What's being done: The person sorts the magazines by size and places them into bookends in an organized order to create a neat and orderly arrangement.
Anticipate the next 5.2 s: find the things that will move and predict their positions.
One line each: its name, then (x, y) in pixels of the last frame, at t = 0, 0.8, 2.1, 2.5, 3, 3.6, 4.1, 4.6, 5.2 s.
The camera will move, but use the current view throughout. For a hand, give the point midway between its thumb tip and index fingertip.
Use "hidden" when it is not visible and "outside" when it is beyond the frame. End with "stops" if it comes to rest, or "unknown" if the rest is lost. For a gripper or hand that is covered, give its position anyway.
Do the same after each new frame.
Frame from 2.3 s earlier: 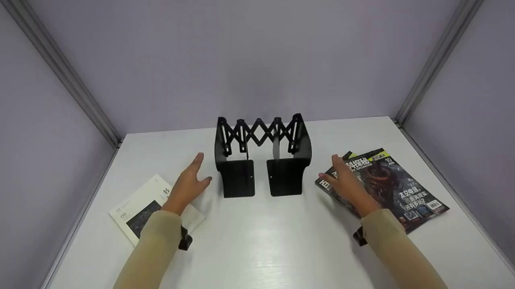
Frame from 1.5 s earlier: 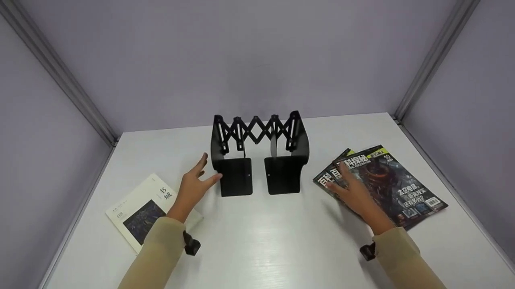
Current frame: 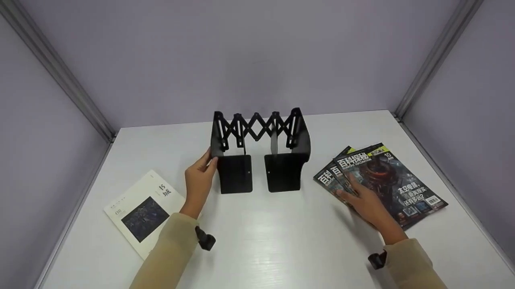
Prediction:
right hand: (344, 179) (361, 187) (360, 194) (360, 194) (359, 194) (360, 195) (361, 202) (366, 206) (370, 203)

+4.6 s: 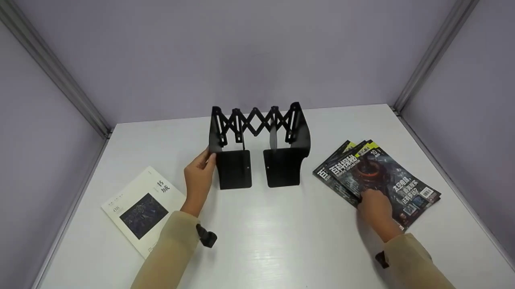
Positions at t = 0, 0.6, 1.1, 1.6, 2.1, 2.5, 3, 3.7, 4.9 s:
dark-cover magazine with green back: (386, 183) (386, 183) (384, 186) (382, 189) (378, 189) (371, 178) (372, 170) (368, 170) (345, 173)
right hand: (363, 202) (367, 200) (373, 200) (373, 206) (378, 212) (386, 209) (390, 202) (389, 200) (374, 204)

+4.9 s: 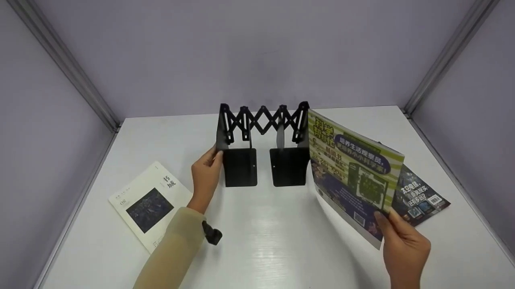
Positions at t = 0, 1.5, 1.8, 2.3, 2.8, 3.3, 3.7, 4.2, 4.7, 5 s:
dark-cover magazine with green back: (352, 174) (316, 149) (312, 146) (304, 142) (299, 141) (293, 142) (289, 143) stops
right hand: (382, 207) (337, 176) (331, 171) (321, 167) (311, 166) (300, 169) (292, 170) (284, 171) (293, 174) (317, 170)

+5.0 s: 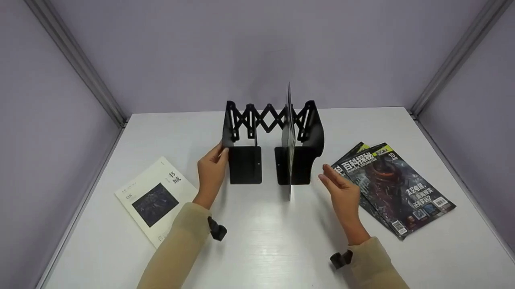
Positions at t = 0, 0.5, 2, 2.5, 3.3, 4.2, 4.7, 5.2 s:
right hand: (323, 169) (344, 172) (371, 186) (368, 188) (361, 192) (362, 193) (363, 194) (367, 197)

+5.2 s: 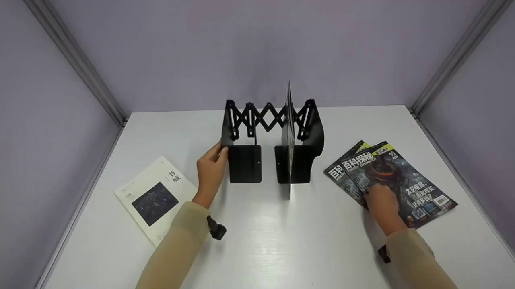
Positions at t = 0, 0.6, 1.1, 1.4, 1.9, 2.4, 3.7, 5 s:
dark-cover magazine with green back: (396, 185) (404, 187) (404, 188) (405, 190) (401, 191) (396, 185) (394, 172) (373, 171)
right hand: (367, 196) (381, 194) (389, 202) (388, 198) (389, 199) (389, 199) (412, 196) (405, 202)

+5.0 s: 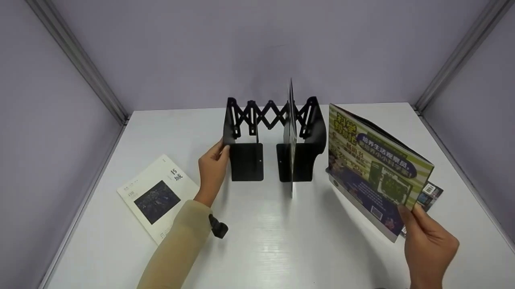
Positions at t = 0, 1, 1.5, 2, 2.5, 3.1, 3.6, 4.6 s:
dark-cover magazine with green back: (376, 169) (344, 157) (326, 147) (318, 142) (308, 141) (301, 140) (296, 139) (293, 139)
right hand: (408, 200) (371, 183) (351, 170) (337, 164) (319, 163) (304, 161) (298, 164) (308, 166)

